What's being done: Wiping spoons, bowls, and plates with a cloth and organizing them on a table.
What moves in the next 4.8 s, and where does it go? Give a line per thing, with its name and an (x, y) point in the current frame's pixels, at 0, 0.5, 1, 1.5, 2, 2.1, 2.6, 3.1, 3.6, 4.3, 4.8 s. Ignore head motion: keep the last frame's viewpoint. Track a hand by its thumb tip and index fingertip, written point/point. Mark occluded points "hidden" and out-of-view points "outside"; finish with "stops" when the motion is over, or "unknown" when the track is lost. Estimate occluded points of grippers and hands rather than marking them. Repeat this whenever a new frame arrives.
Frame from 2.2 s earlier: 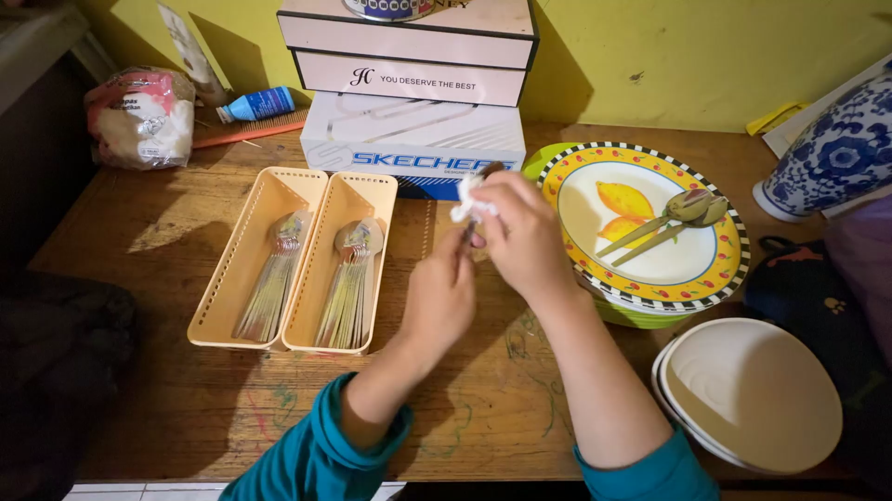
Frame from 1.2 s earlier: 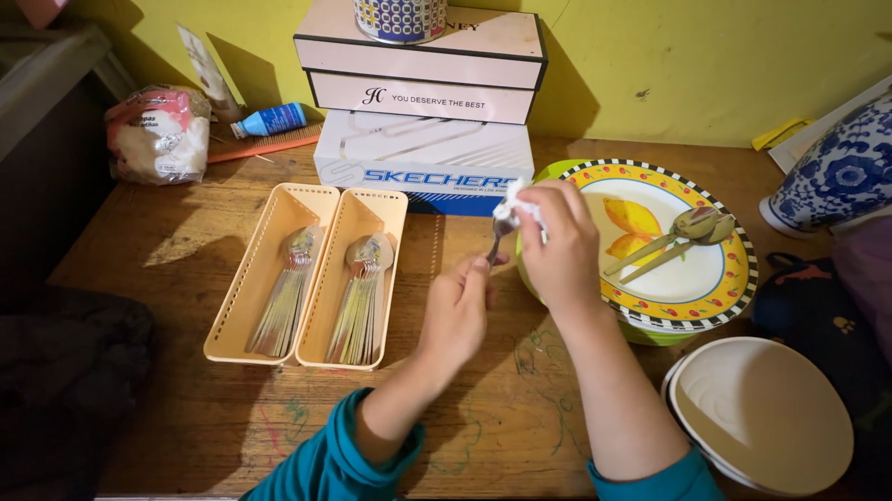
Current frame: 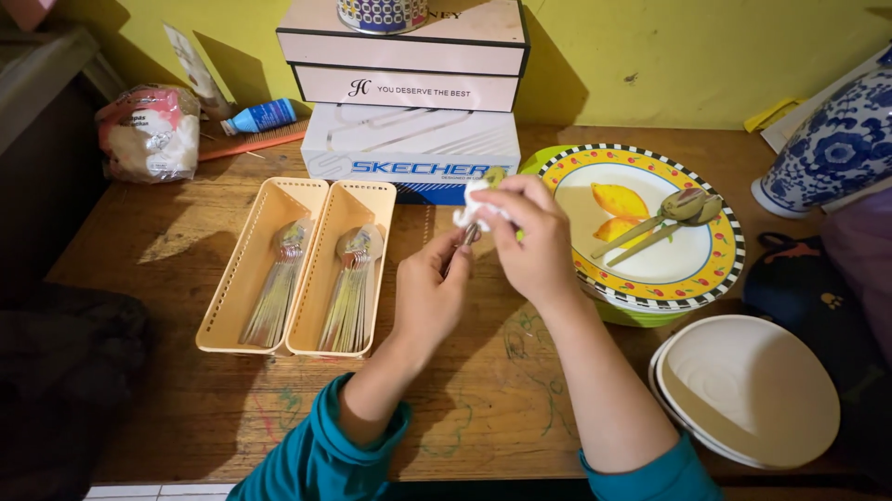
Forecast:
white wiping cloth: (475, 205) (508, 196) (526, 195) (518, 195) (491, 208) (494, 205) (514, 202) (477, 218) (494, 207) (522, 194) (501, 198)
metal spoon: (470, 234) (486, 247) (484, 245) (479, 242) (475, 243) (482, 250) (488, 245) (484, 217) (502, 193) (521, 200) (504, 193)
left hand: (464, 252)/(474, 235) (478, 266)/(487, 248) (477, 266)/(485, 248) (470, 260)/(480, 245) (466, 263)/(477, 247) (474, 268)/(483, 253) (477, 268)/(490, 249) (462, 246)/(454, 230) (480, 257)/(492, 272) (494, 261)/(505, 285) (470, 249)/(475, 279)
right hand: (486, 207)/(471, 197) (522, 190)/(512, 181) (535, 190)/(524, 183) (526, 197)/(514, 189) (496, 212)/(487, 205) (510, 206)/(495, 201) (530, 196)/(520, 186) (494, 207)/(481, 199) (504, 203)/(492, 199) (531, 186)/(517, 188) (520, 192)/(510, 188)

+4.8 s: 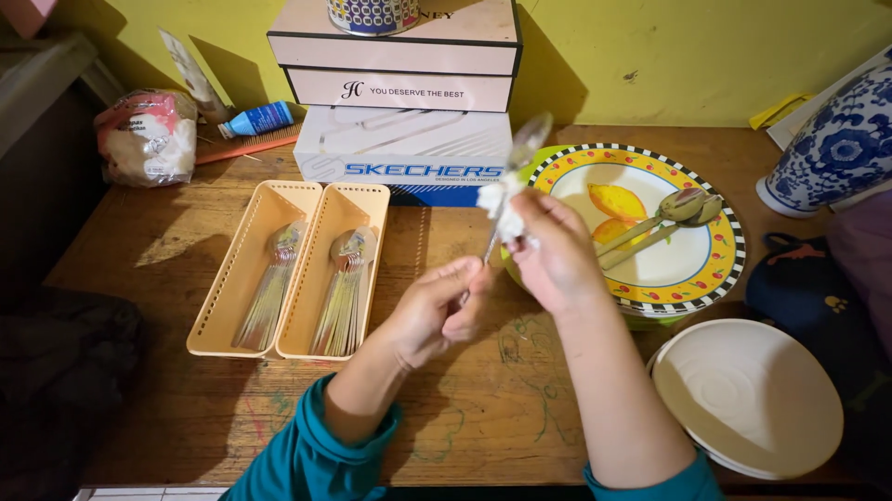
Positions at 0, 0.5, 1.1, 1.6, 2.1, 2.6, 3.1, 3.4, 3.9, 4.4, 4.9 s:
white wiping cloth: (500, 205) (512, 212) (485, 225) (490, 281) (443, 396) (574, 296) (590, 273) (657, 313) (706, 369) (705, 302) (525, 193)
metal spoon: (503, 199) (519, 201) (506, 187) (481, 231) (349, 184) (360, 258) (362, 273) hidden hidden hidden hidden
metal spoon: (649, 225) (649, 225) (649, 225) (649, 225) (649, 225) (649, 225) (649, 225) (649, 225) (655, 219) (603, 177) (499, 244)
left hand: (469, 256)/(474, 286) (484, 257)/(500, 282) (479, 250)/(492, 283) (418, 220)/(442, 232) (362, 200)/(380, 211) (357, 248)/(354, 252) (361, 268)/(351, 270) (420, 235)/(413, 231) (631, 230)/(620, 226) (584, 205)/(575, 188) (497, 265)/(506, 254)
right hand: (519, 198)/(509, 194) (520, 194)/(512, 203) (491, 211)/(487, 222) (485, 259)/(470, 272) (435, 390)/(430, 406) (598, 292)/(568, 300) (610, 285)/(587, 270) (664, 305)/(638, 305) (693, 347)/(683, 372) (717, 287)/(698, 274) (526, 191)/(533, 185)

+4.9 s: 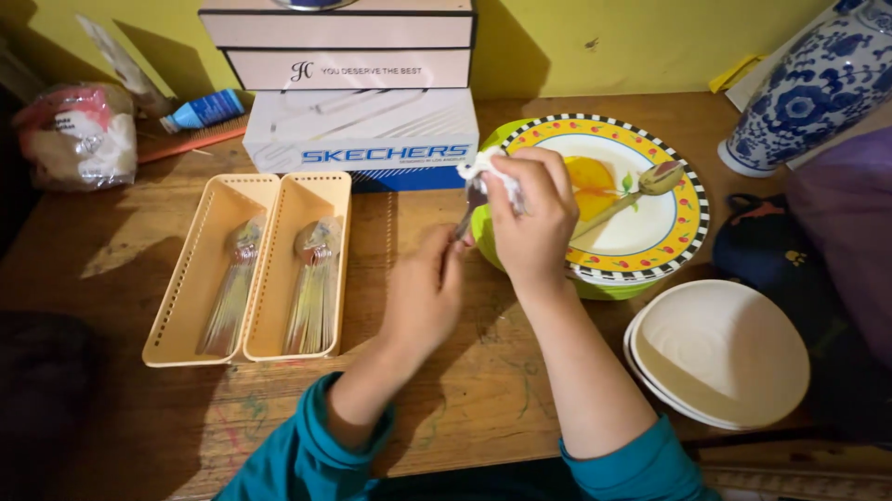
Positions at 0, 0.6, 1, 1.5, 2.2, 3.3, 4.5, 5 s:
white wiping cloth: (486, 171) (464, 202) (466, 203) (494, 193) (469, 207) (483, 184) (475, 184) (533, 174)
metal spoon: (463, 225) (446, 229) (448, 237) (451, 229) (452, 236) (471, 220) stops
right hand: (488, 169)/(494, 162) (467, 198)/(467, 193) (463, 206)/(468, 201) (498, 196)/(501, 191) (466, 207)/(469, 204) (504, 174)/(508, 161) (490, 180)/(483, 167) (497, 183)/(508, 188)

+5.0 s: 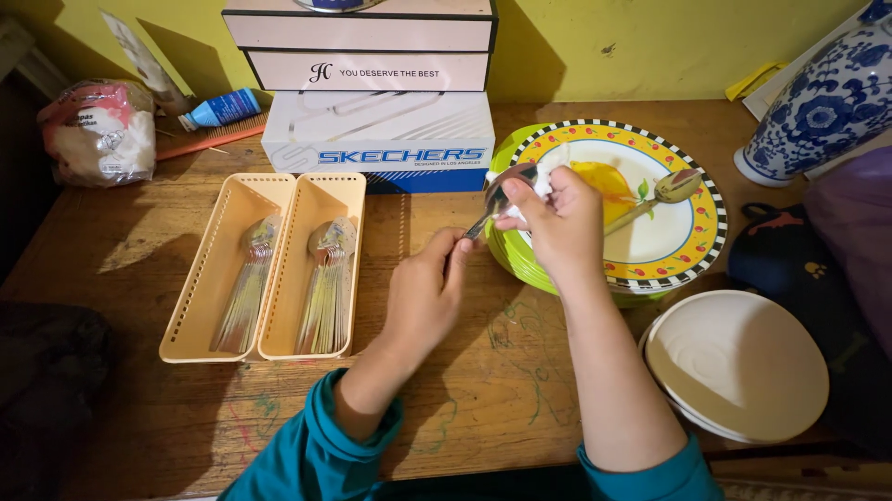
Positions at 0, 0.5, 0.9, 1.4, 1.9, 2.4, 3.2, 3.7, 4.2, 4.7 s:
white wiping cloth: (548, 174) (565, 169) (465, 200) (495, 183) (492, 185) (477, 203) (464, 209) (469, 203) (402, 282) (499, 189)
metal spoon: (481, 223) (490, 214) (467, 200) (463, 198) (478, 202) (479, 194) (488, 151) (490, 153) (373, 229) (325, 256)
left hand: (466, 247)/(475, 243) (469, 247)/(472, 224) (464, 238)/(483, 246) (460, 235)/(482, 245) (469, 244)/(487, 259) (464, 242)/(472, 258) (462, 234)/(476, 263) (463, 237)/(464, 264) (380, 213)/(372, 233) (327, 240)/(315, 244)
right hand: (511, 182)/(522, 188) (530, 171)/(542, 168) (487, 203)/(457, 190) (502, 187)/(511, 186) (484, 194)/(482, 182) (470, 204)/(467, 191) (464, 216)/(456, 216) (462, 208)/(464, 222) (403, 295)/(406, 304) (483, 191)/(475, 198)

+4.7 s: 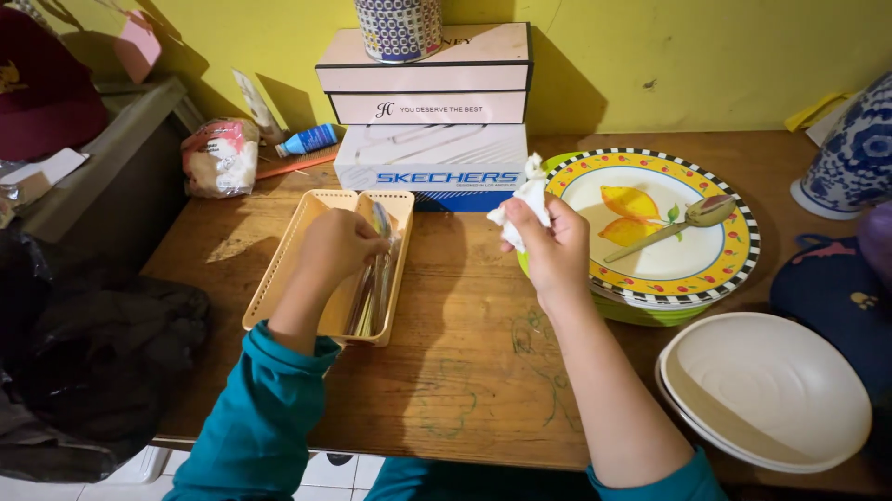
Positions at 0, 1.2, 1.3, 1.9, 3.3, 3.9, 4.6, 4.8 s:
white wiping cloth: (525, 203) (742, 200) (748, 201) (622, 192) (543, 219) (526, 222) (539, 220) (527, 227)
metal spoon: (672, 230) hidden hidden (534, 215) (501, 242) stops
left hand: (384, 246)/(374, 250) (657, 221)/(640, 222) (655, 227)/(646, 225) (520, 234)/(532, 230) (505, 261)/(514, 248) (503, 263)/(516, 252) stops
right hand: (510, 204)/(505, 211) (715, 201)/(788, 177) (724, 198)/(792, 177) (608, 182)/(635, 173) (552, 212)/(538, 205) (528, 208)/(522, 203) (542, 212)/(535, 205) (532, 213)/(526, 206)

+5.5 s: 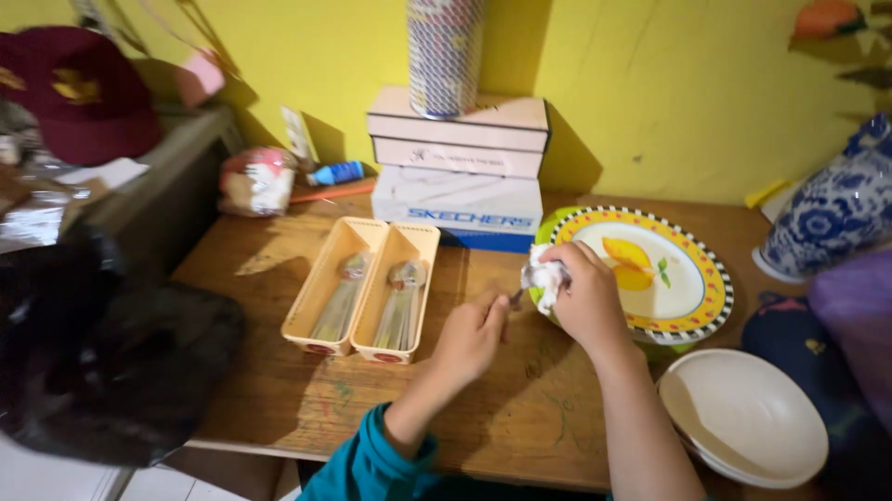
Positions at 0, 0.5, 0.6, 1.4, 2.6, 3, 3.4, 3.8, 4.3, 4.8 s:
white wiping cloth: (542, 276) (526, 311) (526, 320) (505, 308) (542, 297) (563, 295) (558, 306) (542, 328) (548, 324) (506, 318)
metal spoon: (517, 296) (505, 331) (502, 328) (493, 330) (496, 334) (501, 336) (502, 335) (504, 337) (510, 340) (494, 309)
left hand: (506, 302)/(513, 311) (498, 345)/(507, 347) (492, 342)/(503, 343) (483, 346)/(496, 348) (482, 349)/(485, 356) (487, 350)/(487, 352) (489, 350)/(489, 351) (491, 351)/(494, 357) (495, 343)/(485, 378) (483, 352)/(486, 356)
right hand: (559, 275)/(541, 263) (528, 306)/(523, 293) (529, 315)/(522, 300) (544, 287)/(505, 284) (519, 316)/(514, 292) (523, 317)/(532, 288) (521, 317)/(526, 291) (523, 321)/(517, 309) (525, 327)/(509, 303) (514, 332)/(500, 293)

